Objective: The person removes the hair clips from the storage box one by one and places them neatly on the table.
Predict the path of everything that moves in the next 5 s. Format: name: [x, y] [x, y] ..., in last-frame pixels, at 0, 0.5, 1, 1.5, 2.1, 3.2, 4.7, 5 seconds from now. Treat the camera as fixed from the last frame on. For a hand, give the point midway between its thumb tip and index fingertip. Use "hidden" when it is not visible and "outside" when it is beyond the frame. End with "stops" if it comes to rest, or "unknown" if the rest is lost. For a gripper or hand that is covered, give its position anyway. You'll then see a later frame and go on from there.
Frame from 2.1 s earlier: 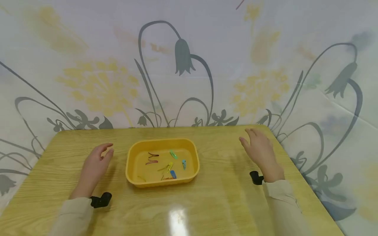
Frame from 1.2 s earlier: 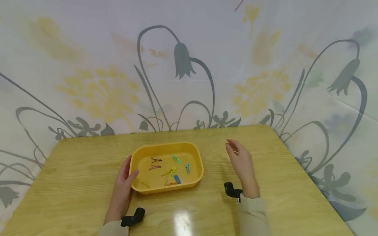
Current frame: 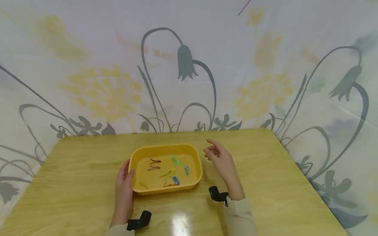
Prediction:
right hand: [206, 144] [193, 151] [180, 161] [176, 173] [173, 179] [175, 177] [178, 161] [181, 159]

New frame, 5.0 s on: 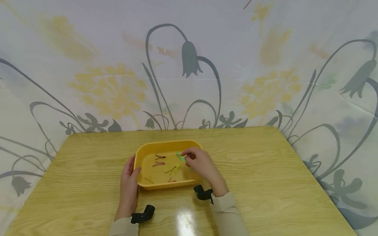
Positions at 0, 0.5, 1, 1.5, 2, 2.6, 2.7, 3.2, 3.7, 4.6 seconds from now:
right hand: [185, 156] [194, 153] [200, 150] [205, 149] [210, 148] [214, 152] [216, 152] [220, 156] stops

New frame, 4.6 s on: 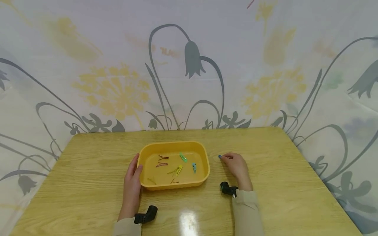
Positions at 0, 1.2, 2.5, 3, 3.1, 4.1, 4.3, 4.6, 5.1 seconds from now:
right hand: [223, 156] [227, 155] [222, 147] [214, 144] [213, 144] [199, 151] [197, 153] [195, 155] [192, 161]

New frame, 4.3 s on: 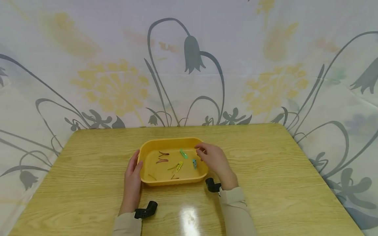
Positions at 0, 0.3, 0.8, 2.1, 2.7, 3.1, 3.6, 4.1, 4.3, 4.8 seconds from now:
light blue patterned hair clip: [195, 163] [195, 163] hidden hidden [187, 174] [186, 173] [185, 171] [181, 178] [181, 175] [180, 164]
right hand: [197, 150] [195, 152] [192, 157] [190, 162] [187, 167] [183, 173] [182, 175] [183, 173] [184, 171] [183, 165]

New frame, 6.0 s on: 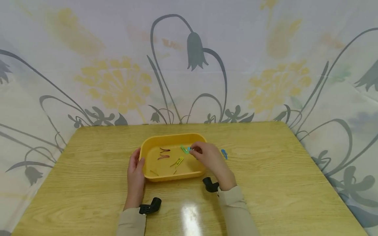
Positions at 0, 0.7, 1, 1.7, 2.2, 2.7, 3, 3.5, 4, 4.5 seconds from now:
light blue patterned hair clip: [189, 149] [201, 145] [205, 142] [217, 143] [222, 144] [231, 144] [231, 146] [231, 148] [232, 150] [232, 151]
right hand: [191, 151] [200, 146] [205, 143] [215, 141] [221, 142] [228, 142] [230, 144] [230, 147] [232, 148] [233, 148]

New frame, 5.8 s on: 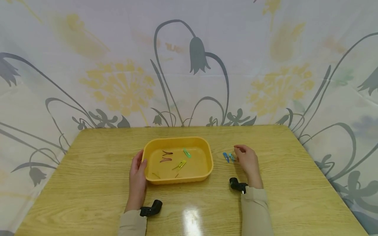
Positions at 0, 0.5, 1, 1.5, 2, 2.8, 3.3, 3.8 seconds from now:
right hand: [236, 147] [233, 145] [222, 143] [208, 142] [198, 146] [182, 160] [180, 170] [182, 177]

